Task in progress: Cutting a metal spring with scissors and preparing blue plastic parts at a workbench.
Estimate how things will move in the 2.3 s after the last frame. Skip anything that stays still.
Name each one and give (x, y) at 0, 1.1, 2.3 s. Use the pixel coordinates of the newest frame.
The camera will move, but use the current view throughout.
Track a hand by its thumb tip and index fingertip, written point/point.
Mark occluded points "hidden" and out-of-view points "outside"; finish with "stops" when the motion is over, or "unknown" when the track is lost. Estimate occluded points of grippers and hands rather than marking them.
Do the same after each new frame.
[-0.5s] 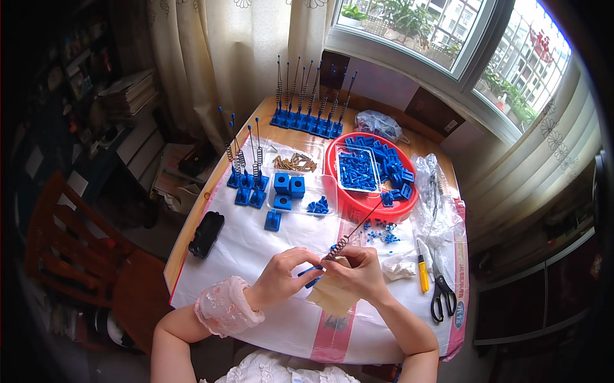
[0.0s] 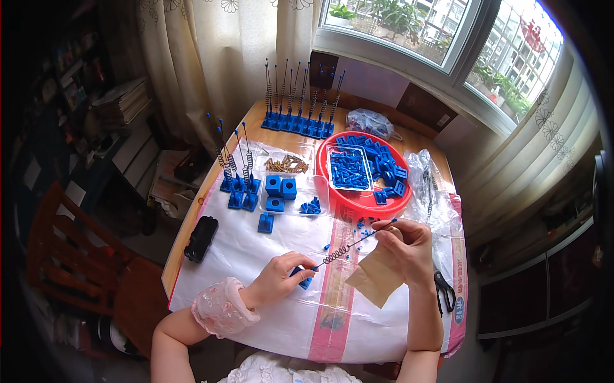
tan sheet of paper: (376, 275) (395, 259) (398, 289)
left hand: (312, 274)/(314, 268) (309, 270)/(305, 256) (309, 272)/(309, 264)
right hand: (378, 232)/(375, 226) (394, 220)/(395, 208) (407, 246)/(409, 241)

